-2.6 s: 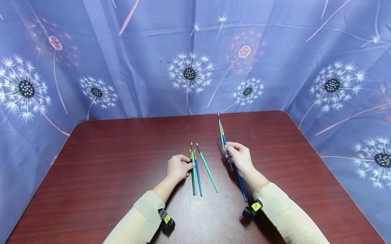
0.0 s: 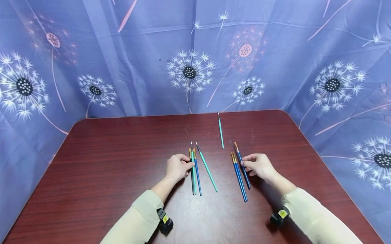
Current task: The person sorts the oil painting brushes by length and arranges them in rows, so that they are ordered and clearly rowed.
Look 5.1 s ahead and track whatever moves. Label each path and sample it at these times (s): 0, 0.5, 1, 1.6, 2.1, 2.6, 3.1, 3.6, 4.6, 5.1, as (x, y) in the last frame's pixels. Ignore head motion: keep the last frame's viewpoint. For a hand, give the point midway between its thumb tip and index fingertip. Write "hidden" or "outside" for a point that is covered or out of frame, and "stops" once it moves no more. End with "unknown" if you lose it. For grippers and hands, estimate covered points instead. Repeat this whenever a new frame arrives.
blue paintbrush with gold ferrule: (243, 166) (243, 174) stops
mint green paintbrush: (206, 167) (206, 167) (206, 167) (206, 167) (206, 167) (206, 167) (206, 167) (208, 165) (215, 152) (221, 145)
right hand: (244, 162) (244, 171) (243, 171) (234, 162) (218, 162) (209, 165) (207, 168) (210, 165) (218, 154) (224, 146)

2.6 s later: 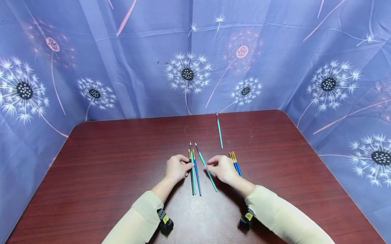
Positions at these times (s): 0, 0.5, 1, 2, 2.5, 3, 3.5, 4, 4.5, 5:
mint green paintbrush: (206, 167) (206, 167) (207, 165) (214, 152) (220, 145) (226, 137) (225, 130) stops
right hand: (208, 165) (207, 168) (210, 166) (217, 154) (223, 146) (229, 137) (228, 130) stops

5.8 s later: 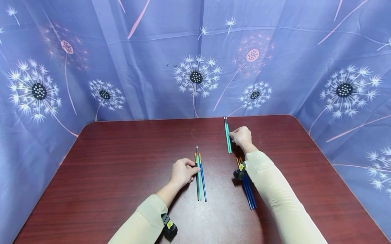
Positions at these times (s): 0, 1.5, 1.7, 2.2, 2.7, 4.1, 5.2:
blue paintbrush with gold ferrule: (203, 177) (203, 177) (203, 177) (203, 177) (203, 177) (209, 173) (220, 167)
right hand: (232, 135) (223, 147) (219, 151) (213, 162) (208, 170) (210, 171) (223, 165)

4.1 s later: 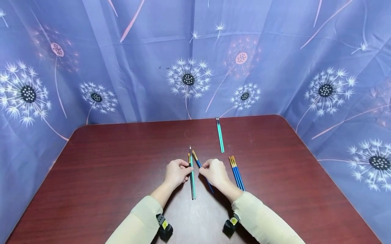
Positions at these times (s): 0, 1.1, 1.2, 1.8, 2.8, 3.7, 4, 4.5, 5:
blue paintbrush with gold ferrule: (203, 172) (214, 166) (216, 166) (230, 165) (244, 173) (245, 179) stops
right hand: (204, 170) (216, 164) (218, 164) (232, 162) (245, 170) (245, 175) stops

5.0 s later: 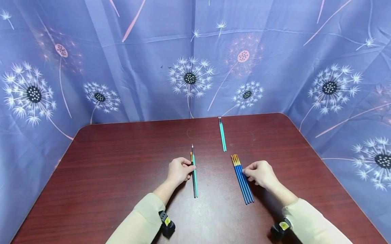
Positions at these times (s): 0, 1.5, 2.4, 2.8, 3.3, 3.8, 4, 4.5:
mint green paintbrush: (195, 171) (195, 171) (195, 171) (195, 171) (196, 171) (202, 167) (203, 167) (205, 165)
right hand: (246, 172) (208, 165) (199, 169) (197, 168) (198, 168) (203, 168) (205, 168) (206, 166)

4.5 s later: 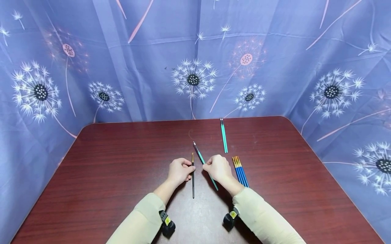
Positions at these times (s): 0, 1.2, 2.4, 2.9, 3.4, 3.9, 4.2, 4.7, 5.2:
mint green paintbrush: (206, 166) (218, 152) (236, 141) (237, 138) (234, 136) (231, 136) stops
right hand: (207, 167) (220, 151) (239, 138) (238, 136) (235, 134) (234, 134) (232, 133) stops

